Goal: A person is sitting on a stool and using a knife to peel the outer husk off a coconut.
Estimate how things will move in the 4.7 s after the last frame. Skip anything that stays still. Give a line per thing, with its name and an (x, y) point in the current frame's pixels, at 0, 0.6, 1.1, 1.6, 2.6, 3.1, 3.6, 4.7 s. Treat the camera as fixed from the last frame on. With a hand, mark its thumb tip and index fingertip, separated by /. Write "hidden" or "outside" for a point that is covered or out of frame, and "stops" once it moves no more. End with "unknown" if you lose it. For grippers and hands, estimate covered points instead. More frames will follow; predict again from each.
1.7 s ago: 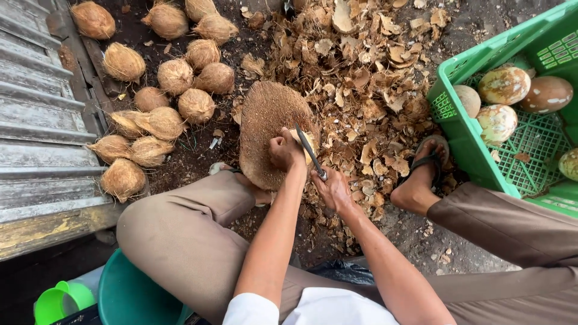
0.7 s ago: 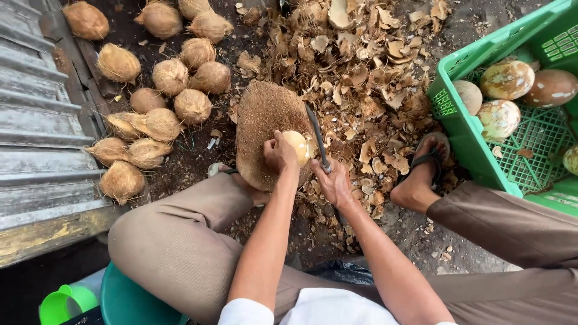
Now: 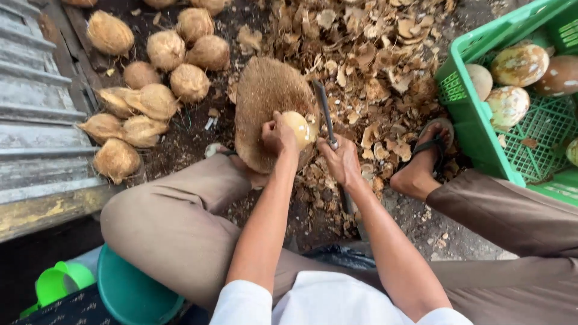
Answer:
dark long-handled knife: (331, 138) (322, 148) (325, 144) (332, 149) (327, 146) (340, 138) (330, 141) (324, 141)
left hand: (276, 114)/(282, 123) (279, 111)/(284, 122) (291, 104)/(286, 119) (291, 108)/(285, 121) (287, 107)/(286, 121) (304, 122)/(291, 112) (292, 109)/(288, 115) (293, 114)/(290, 116)
right hand: (317, 142)/(324, 156) (312, 156)/(316, 166) (317, 150)/(320, 162) (320, 152)/(327, 165) (318, 148)/(324, 161) (326, 141)/(331, 154) (314, 150)/(323, 163) (315, 144)/(316, 157)

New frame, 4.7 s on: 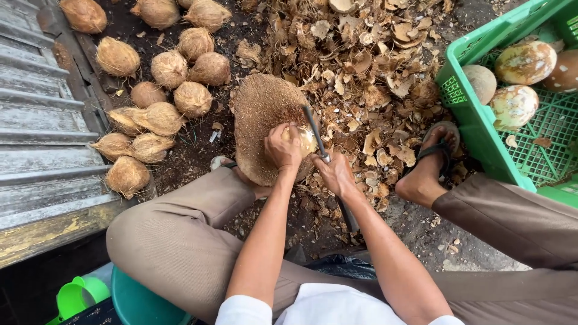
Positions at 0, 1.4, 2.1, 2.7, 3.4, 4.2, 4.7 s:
pale partly shelled coconut: (300, 141) (296, 144) (295, 143) (290, 145) (294, 142) (290, 141) (288, 142)
left hand: (292, 126)/(290, 128) (302, 132)/(285, 137) (286, 127)/(290, 128) (286, 131)/(281, 131) stops
right hand: (314, 157)/(315, 170) (318, 168)/(320, 177) (311, 160)/(316, 173) (315, 163)/(319, 174) (308, 161)/(311, 173) (311, 154)/(314, 167) (310, 171)/(310, 175)

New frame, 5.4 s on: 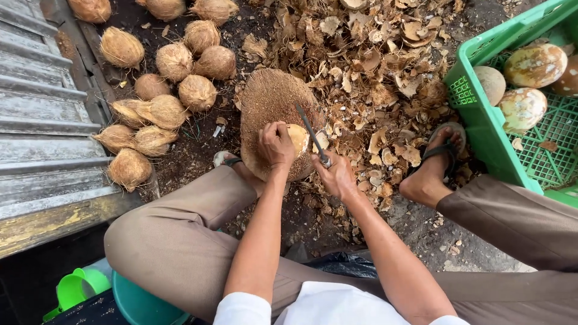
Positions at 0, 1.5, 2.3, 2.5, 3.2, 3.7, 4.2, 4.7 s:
dark long-handled knife: (322, 154) (324, 155) (323, 159) (323, 156) (326, 155) (330, 154) (340, 143) (332, 148)
left hand: (282, 126)/(286, 131) (305, 136)/(266, 135) (310, 155)/(285, 122) (309, 152)/(290, 125) (307, 154)/(287, 122) (308, 154)/(282, 120) (314, 148)/(277, 114) (308, 152)/(275, 105)
right hand: (311, 158)/(318, 173) (313, 160)/(317, 172) (312, 160)/(320, 173) (316, 156)/(321, 170) (329, 161)/(323, 165) (318, 162)/(322, 176) (326, 150)/(336, 164) (323, 150)/(329, 162)

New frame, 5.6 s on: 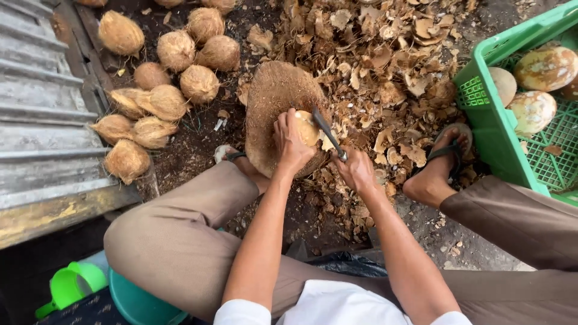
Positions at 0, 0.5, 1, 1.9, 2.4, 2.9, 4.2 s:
left hand: (311, 150)/(295, 110) (316, 150)/(299, 111) (312, 150)/(298, 110) (322, 148)/(299, 115) (318, 149)/(297, 117) (325, 142)/(294, 116) (304, 110)/(300, 118)
right hand: (331, 153)/(337, 163) (322, 151)/(334, 150) (324, 150)/(330, 163) (327, 153)/(328, 163) (332, 156)/(333, 168) stops

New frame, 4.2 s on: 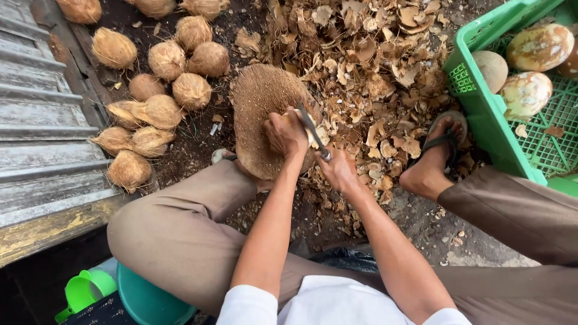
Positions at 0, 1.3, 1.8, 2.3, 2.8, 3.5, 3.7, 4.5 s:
pale partly shelled coconut: (298, 126) (289, 144) (293, 137) (292, 135) (292, 135) (293, 133) (294, 131) (299, 132)
dark long-handled knife: (322, 150) (346, 141) (332, 148) (324, 148) (319, 149) (331, 143) (325, 152) (327, 151)
left hand: (289, 109)/(287, 118) (305, 151)/(279, 130) (305, 156)/(281, 127) (308, 151)/(282, 127) (310, 155)/(282, 125) (310, 156)/(283, 122) (313, 151)/(282, 123) (317, 152)/(284, 125)
right hand: (319, 150)/(320, 166) (339, 151)/(340, 159) (322, 160)/(333, 170) (314, 151)/(322, 165) (315, 155)/(321, 166) (319, 148)/(325, 159) (313, 155)/(319, 167) (318, 157)/(325, 169)

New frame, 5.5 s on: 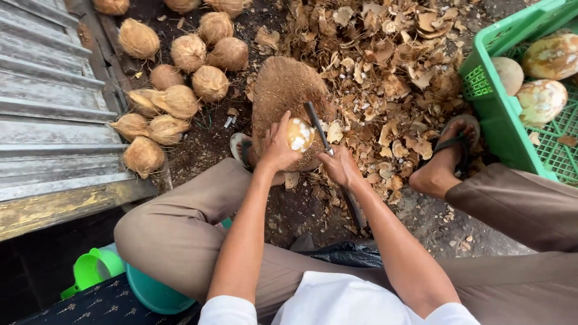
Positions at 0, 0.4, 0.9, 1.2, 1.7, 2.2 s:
pale partly shelled coconut: (298, 135) (302, 129) (306, 125) (304, 126) (303, 122) (391, 110)
dark long-handled knife: (327, 147) (339, 138) (333, 144) (332, 144) (358, 134) (370, 135)
left hand: (297, 159)/(287, 112) (315, 126)/(294, 120) (296, 110)/(294, 119) (295, 110)/(292, 120) (315, 119)/(298, 113) (341, 128)/(331, 90)
right hand: (320, 153)/(321, 162) (327, 147)/(329, 156) (328, 149)/(330, 160) (326, 154)/(327, 161) (350, 133)/(362, 121) (431, 101)/(396, 94)

